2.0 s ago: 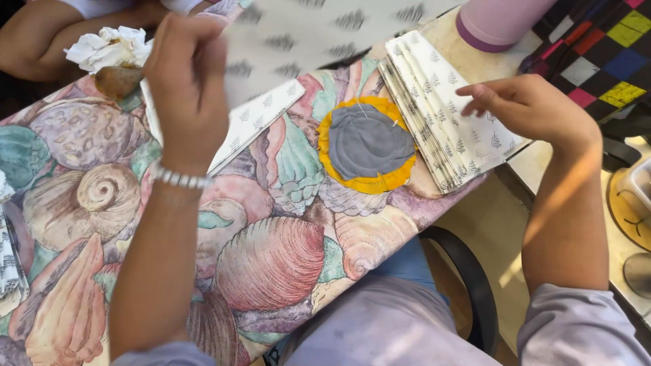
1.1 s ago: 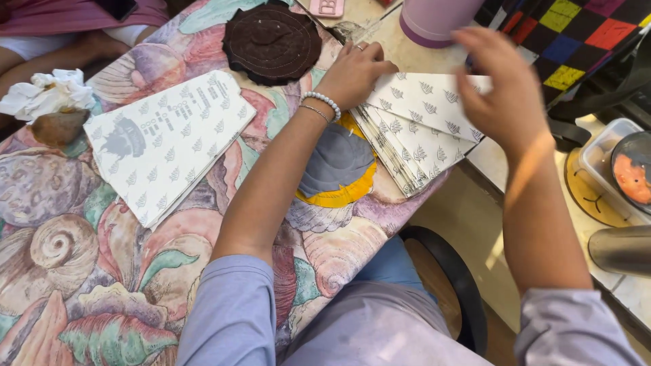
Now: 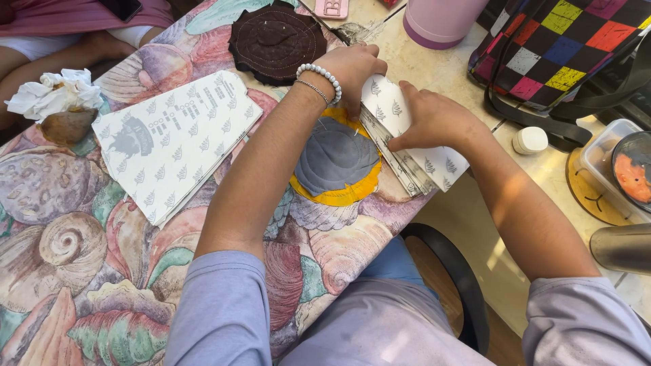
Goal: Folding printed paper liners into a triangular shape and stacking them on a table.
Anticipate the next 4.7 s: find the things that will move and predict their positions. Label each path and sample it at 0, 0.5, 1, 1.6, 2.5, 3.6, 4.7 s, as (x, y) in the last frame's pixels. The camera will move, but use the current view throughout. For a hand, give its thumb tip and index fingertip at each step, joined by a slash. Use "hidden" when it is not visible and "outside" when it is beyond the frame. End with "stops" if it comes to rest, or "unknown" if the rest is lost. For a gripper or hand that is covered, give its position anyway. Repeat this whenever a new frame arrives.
stack of folded leaf-print paper liners: (412, 142) (393, 96) (149, 292) (142, 291) (196, 273) (195, 255) (205, 238)
left hand: (350, 123)/(375, 81) (372, 92)/(382, 4) (266, 214)/(213, 192) (257, 207)/(223, 211) (212, 359)/(175, 318) (210, 287)/(183, 254) (222, 295)/(226, 264)
right hand: (389, 149)/(402, 82) (411, 93)/(403, 81) (269, 191)/(250, 171) (274, 187)/(251, 159) (235, 212)/(217, 215) (239, 261)/(232, 253) (275, 237)/(267, 232)

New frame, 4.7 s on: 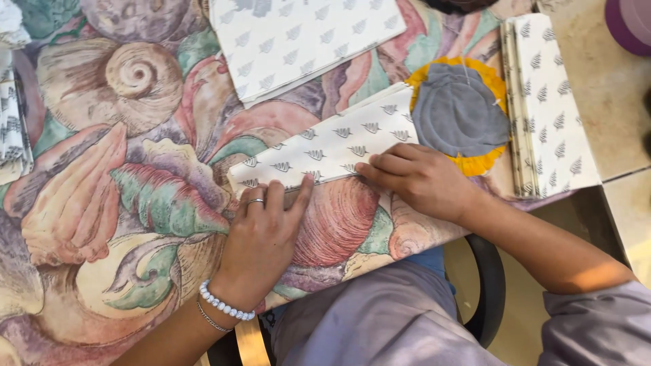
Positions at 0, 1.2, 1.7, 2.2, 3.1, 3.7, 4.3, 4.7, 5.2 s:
stack of folded leaf-print paper liners: (328, 144) (349, 144) (342, 143) (343, 145) (285, 189) (336, 167) (348, 147) (350, 151) (344, 146)
stack of folded leaf-print paper liners: (547, 110) (531, 128) (531, 124) (530, 119) (376, 119) (378, 133) hidden hidden hidden
left hand: (294, 213)/(307, 183) (315, 204)/(300, 114) (307, 196)/(283, 140) (305, 196)/(282, 134) (304, 242)/(233, 117) (292, 203)/(270, 146) (279, 198)/(253, 133) (294, 226)/(268, 118) (303, 208)/(253, 136)
right hand: (381, 180)/(366, 170) (496, 116)/(558, 88) (496, 115)/(559, 85) (494, 112)/(564, 68) (335, 201)/(267, 148) (348, 197)/(274, 116) (430, 175)/(401, 45) (432, 172)/(392, 68) (410, 157)/(389, 69)

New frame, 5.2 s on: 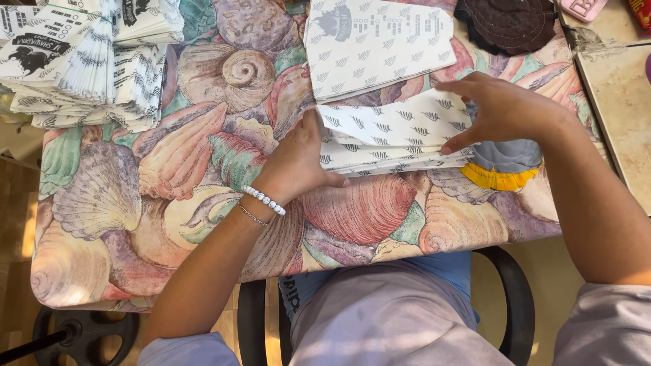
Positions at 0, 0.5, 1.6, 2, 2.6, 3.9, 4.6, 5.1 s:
stack of folded leaf-print paper liners: (392, 137) (392, 136) (372, 146) (381, 139) (372, 141) (398, 143) (397, 154) (393, 88)
left hand: (347, 188)/(319, 122) (368, 197)/(363, 117) (333, 176)/(331, 135) (346, 188)/(352, 144) (348, 175)/(349, 172) (349, 185)/(338, 134) (331, 139)/(354, 114) (405, 105)/(340, 35)
right hand: (446, 154)/(437, 85) (439, 174)/(409, 81) (394, 184)/(362, 116) (372, 173)/(376, 162) (393, 167)/(402, 166) (432, 184)/(471, 86) (384, 145)/(380, 74) (399, 94)/(404, 67)

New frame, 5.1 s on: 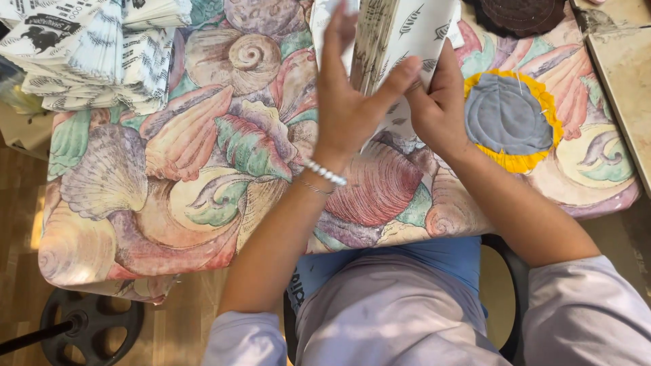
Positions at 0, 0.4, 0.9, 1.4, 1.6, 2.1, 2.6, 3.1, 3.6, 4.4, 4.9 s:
stack of folded leaf-print paper liners: (399, 56) (443, 42) (435, 52) (416, 56) (403, 67) (355, 107) (378, 144) stops
left hand: (410, 69)/(345, 3) (432, 73)/(385, 59) (411, 107)/(380, 80) (402, 119)/(376, 101) (389, 120)/(368, 97) (399, 176)/(375, 137) (352, 196)/(349, 104) (318, 169)/(323, 142) (310, 164)/(316, 148) (313, 175)/(316, 154) (324, 186)/(314, 152)
right hand: (405, 68)/(410, 38) (430, 97)/(430, 101) (431, 118)/(432, 121) (414, 110)/(404, 98) (406, 118)/(402, 76) (394, 108)/(373, 108) (385, 120)/(365, 108) (406, 178)/(363, 109) (410, 179)/(366, 109) (416, 178)/(369, 104) (419, 177)/(373, 106)

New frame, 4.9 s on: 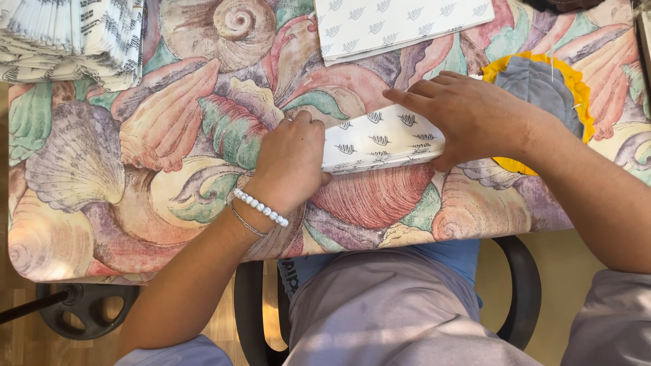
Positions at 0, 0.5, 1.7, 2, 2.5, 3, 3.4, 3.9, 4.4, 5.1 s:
stack of folded leaf-print paper liners: (384, 138) (386, 137) (388, 131) (388, 133) (392, 133) (398, 132) (406, 127) (393, 88) (488, 31) (461, 40)
left hand: (325, 180)/(315, 143) (327, 179)/(324, 104) (352, 195)/(371, 162) (355, 195)/(373, 159) (353, 196)/(380, 158) (375, 180)/(375, 109) (364, 182)/(355, 121) (404, 73)/(435, 38) (497, 65)/(440, 55) (480, 56)/(439, 59)
right hand: (432, 177)/(386, 93) (434, 174)/(388, 91) (402, 170)/(403, 169) (460, 153)/(430, 155) (476, 158)/(414, 152) (469, 153)/(417, 157) (440, 171)/(424, 156) (446, 98)/(456, 92) (472, 82)/(512, 31) (479, 63)/(509, 28)

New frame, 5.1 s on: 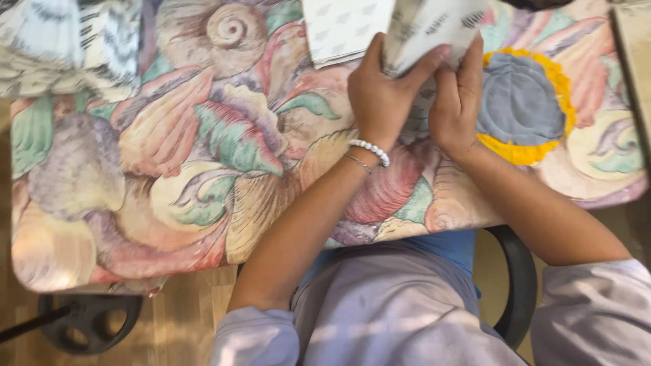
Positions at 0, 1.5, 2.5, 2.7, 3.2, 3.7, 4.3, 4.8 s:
stack of folded leaf-print paper liners: (432, 41) (594, 101) stops
flat white printed paper liner: hidden outside outside outside outside outside outside (356, 78)
left hand: (443, 55)/(409, 59) (481, 143)/(503, 95) (327, 48)/(304, 14) (326, 61)/(325, 58) (326, 57)/(314, 30) (327, 47)/(323, 36) (300, 13)/(296, 8) (297, 90)/(294, 79)
right hand: (449, 62)/(474, 28) (649, 64)/outside (360, 34)/(366, 31) (373, 14)/(388, 7) (356, 38)/(358, 34) (346, 54)/(355, 30) (376, 8)/(368, 3) (322, 143)/(309, 144)

